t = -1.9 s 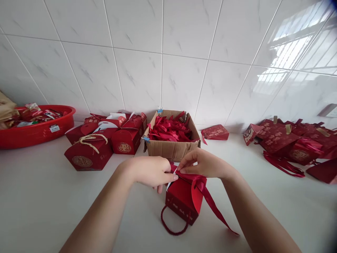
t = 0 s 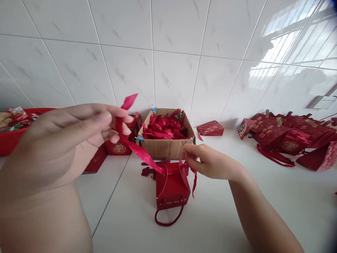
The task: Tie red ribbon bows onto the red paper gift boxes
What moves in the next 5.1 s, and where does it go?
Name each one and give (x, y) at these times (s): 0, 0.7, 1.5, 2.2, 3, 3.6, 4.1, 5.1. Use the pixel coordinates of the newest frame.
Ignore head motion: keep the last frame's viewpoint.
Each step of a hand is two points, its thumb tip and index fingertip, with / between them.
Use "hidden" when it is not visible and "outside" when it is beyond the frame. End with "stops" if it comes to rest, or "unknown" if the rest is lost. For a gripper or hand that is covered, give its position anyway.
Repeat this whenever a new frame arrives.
red paper gift box with red cord handle: (172, 187) (171, 185) (174, 190) (174, 187) (162, 173) (164, 182) (167, 185) (173, 198)
red satin ribbon: (164, 170) (169, 171) (175, 171) (175, 163) (164, 158) (168, 164) (179, 141) (180, 143)
left hand: (114, 116)/(127, 117) (119, 117)/(135, 114) (148, 124)/(151, 109) (167, 106)/(156, 91) (159, 110)/(166, 102) (168, 113)/(168, 91) (187, 119)/(175, 100) (188, 132)/(187, 130)
right hand: (190, 161)/(187, 163) (215, 164)/(215, 163) (215, 128)/(215, 135) (200, 118)/(200, 118) (200, 118)/(203, 116) (195, 120)/(194, 121) (187, 128)/(184, 129) (193, 119)/(190, 134)

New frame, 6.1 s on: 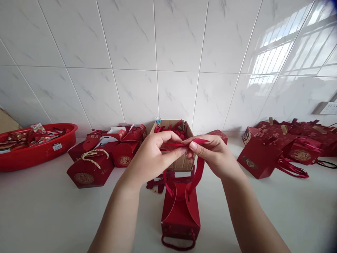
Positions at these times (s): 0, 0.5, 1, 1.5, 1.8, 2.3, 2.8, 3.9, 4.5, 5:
red paper gift box with red cord handle: (181, 210) (180, 209) (182, 208) (184, 211) (185, 222) (184, 236) (183, 228) (182, 218) (182, 216) (183, 214)
red satin ribbon: (184, 153) (183, 161) (184, 153) (185, 148) (186, 147) (185, 161) (183, 190) (183, 200) stops
left hand: (187, 148)/(188, 151) (180, 160)/(175, 162) (179, 151)/(182, 150) (182, 144)/(184, 144) (180, 142)/(178, 140) (154, 153)/(150, 147) (122, 181)/(120, 179) (177, 192)/(177, 179) (183, 203)/(179, 185) (176, 191)/(174, 181)
right hand: (190, 145)/(184, 147) (188, 159)/(184, 162) (192, 148)/(186, 147) (193, 147)/(187, 149) (195, 141)/(191, 142) (220, 155)/(212, 153) (250, 188)/(240, 185) (190, 212)/(183, 185) (190, 219)/(185, 190) (200, 199)/(190, 186)

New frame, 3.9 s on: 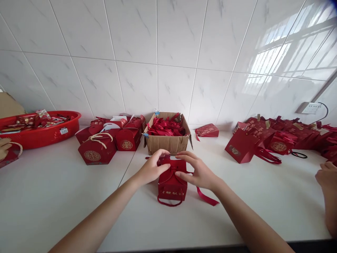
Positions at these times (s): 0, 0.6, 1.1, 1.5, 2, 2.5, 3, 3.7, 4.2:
red paper gift box with red cord handle: (172, 181) (172, 179) (173, 179) (174, 179) (175, 179) (176, 178) (177, 179) (180, 175) (181, 177)
red satin ribbon: (174, 169) (173, 170) (174, 170) (177, 171) (177, 171) (177, 170) (178, 171) (180, 168) (187, 163)
left hand: (170, 163)/(170, 156) (174, 171)/(172, 161) (169, 163)/(168, 158) (170, 166)/(169, 165) (172, 170)/(167, 172) (169, 165)/(165, 176) (167, 169)/(161, 177) (170, 168)/(160, 174) (182, 163)/(179, 154)
right hand: (178, 175)/(175, 158) (178, 182)/(176, 162) (187, 168)/(180, 161) (188, 160)/(194, 174) (185, 172)/(195, 182) (186, 171)/(193, 180) (189, 171)/(197, 178) (195, 166)/(194, 173) (191, 165)/(185, 160)

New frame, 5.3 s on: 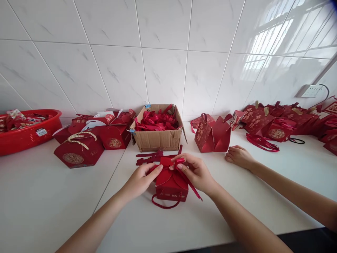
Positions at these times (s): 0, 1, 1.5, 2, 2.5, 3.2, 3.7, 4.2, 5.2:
red satin ribbon: (176, 167) (170, 159) (172, 162) (169, 166) (173, 164) (174, 164) (175, 165) (175, 171) (176, 173)
left hand: (162, 166)/(163, 172) (178, 144)/(183, 151) (170, 162)/(169, 164) (172, 169)/(171, 170) (174, 166)/(172, 168) (171, 163)/(171, 160) (172, 167)/(174, 166) (171, 168)/(171, 169) (168, 169)/(172, 174)
right hand: (178, 165)/(174, 167) (171, 171)/(170, 177) (173, 166)/(181, 164) (174, 168)/(171, 167) (178, 168)/(174, 167) (177, 165)/(174, 174) (177, 166)/(172, 173) (187, 164)/(181, 161) (183, 170)/(178, 171)

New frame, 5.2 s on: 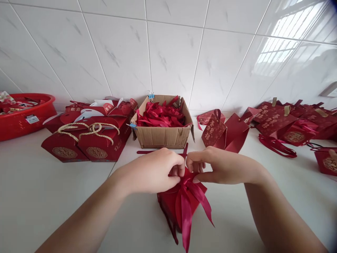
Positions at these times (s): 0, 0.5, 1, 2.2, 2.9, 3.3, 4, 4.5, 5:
red paper gift box with red cord handle: (180, 199) (179, 200) (180, 201) (188, 197) (190, 199) (190, 201) (190, 202) (188, 202) (170, 191)
red satin ribbon: (186, 183) (189, 192) (189, 194) (190, 185) (192, 188) (191, 189) (191, 188) (187, 189) (172, 182)
left hand: (176, 178)/(181, 184) (169, 173)/(173, 181) (181, 180)/(176, 186) (187, 175)/(170, 183) (190, 181)/(172, 190) (190, 182)/(173, 190) (189, 177)/(185, 187) (184, 179)/(177, 190) (173, 166)/(160, 178)
right hand: (196, 180)/(188, 181) (206, 187)/(183, 199) (205, 191)/(182, 199) (210, 186)/(197, 180) (203, 175)/(207, 166) (202, 172)/(208, 163) (200, 170)/(197, 169) (190, 190)/(196, 194) (201, 191)/(209, 194)

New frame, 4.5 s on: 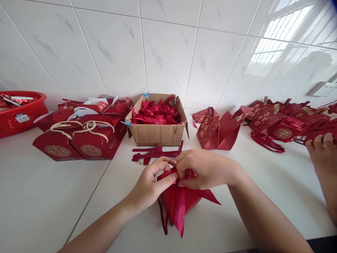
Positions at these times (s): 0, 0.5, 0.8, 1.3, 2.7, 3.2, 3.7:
red paper gift box with red cord handle: (180, 195) (162, 185) (169, 190) (174, 188) (172, 199) (237, 147) (290, 121)
red satin ribbon: (179, 183) (165, 177) (170, 179) (174, 177) (176, 190) (242, 133) (290, 109)
left hand: (177, 173)/(170, 184) (166, 161)/(153, 173) (167, 160)/(160, 173) (171, 166)/(160, 176) (161, 159)/(163, 170) (159, 157)/(164, 169) (170, 162)/(163, 174)
right hand: (182, 183)/(187, 187) (193, 184)/(200, 187) (189, 168)/(193, 171) (191, 171)/(198, 174) (177, 226)/(162, 166) (232, 155)/(229, 116) (275, 112)/(305, 105)

